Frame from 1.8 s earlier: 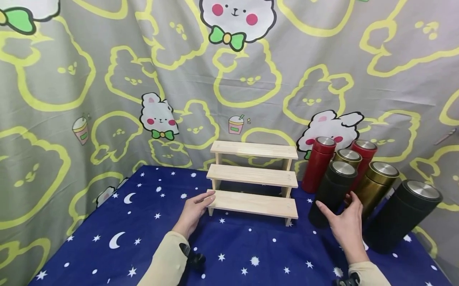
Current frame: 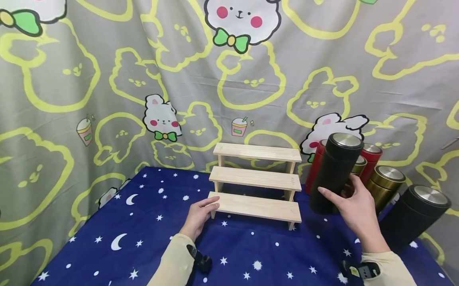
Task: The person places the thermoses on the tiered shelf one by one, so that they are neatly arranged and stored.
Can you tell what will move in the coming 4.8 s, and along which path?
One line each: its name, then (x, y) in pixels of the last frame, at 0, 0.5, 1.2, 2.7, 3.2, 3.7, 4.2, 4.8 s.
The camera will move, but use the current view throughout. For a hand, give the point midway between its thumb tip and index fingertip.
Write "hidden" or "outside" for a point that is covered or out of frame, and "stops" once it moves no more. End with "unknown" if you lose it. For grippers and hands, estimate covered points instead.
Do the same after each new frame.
black thermos with silver top: (336, 173) (313, 159) (292, 149) (259, 136) (251, 130) (248, 122) (248, 115) (246, 117)
right hand: (334, 180) (313, 166) (291, 154) (258, 140) (250, 134) (247, 127) (246, 121) (245, 123)

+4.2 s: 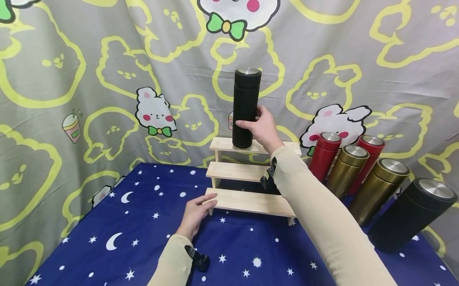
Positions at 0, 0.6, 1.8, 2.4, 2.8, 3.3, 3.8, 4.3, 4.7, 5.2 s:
right hand: (244, 114) (243, 116) (246, 118) (259, 123) (268, 132) (281, 147) (295, 160) (317, 180) (341, 197) (359, 212)

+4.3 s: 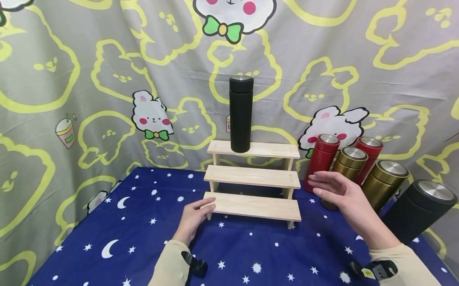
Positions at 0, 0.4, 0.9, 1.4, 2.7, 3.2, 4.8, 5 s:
black thermos with silver top: (415, 214) (415, 214) (415, 214) (415, 214) (415, 214) (417, 223) (417, 228) (412, 223)
right hand: (316, 183) (340, 200) (359, 214) (393, 231) unknown

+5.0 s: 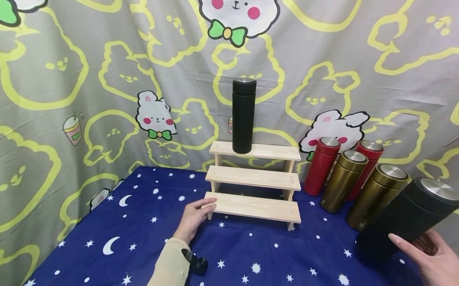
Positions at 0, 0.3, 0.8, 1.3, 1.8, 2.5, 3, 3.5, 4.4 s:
black thermos with silver top: (407, 220) (393, 216) (369, 202) (351, 191) (335, 180) (321, 166) (315, 157) (311, 148) (302, 135)
right hand: (402, 229) (390, 224) (366, 212) (349, 199) (336, 187) (321, 174) (316, 164) (311, 156) (303, 141)

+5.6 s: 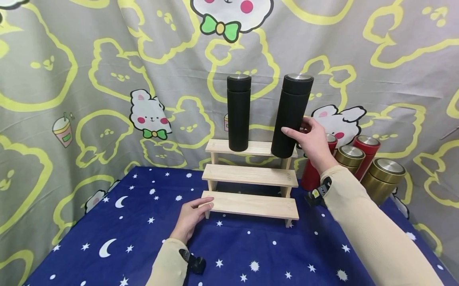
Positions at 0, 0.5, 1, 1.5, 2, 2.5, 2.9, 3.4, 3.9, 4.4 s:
right hand: (291, 121) (288, 117) (287, 119) (291, 118) (297, 122) (301, 131) (304, 136) (306, 149) (314, 161) (324, 170)

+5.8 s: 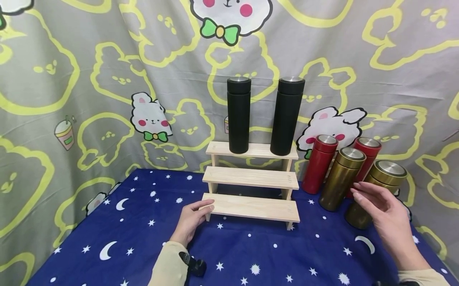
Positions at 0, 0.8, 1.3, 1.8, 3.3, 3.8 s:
right hand: (361, 190) (398, 199) (402, 199) (396, 198) (377, 199) (380, 202)

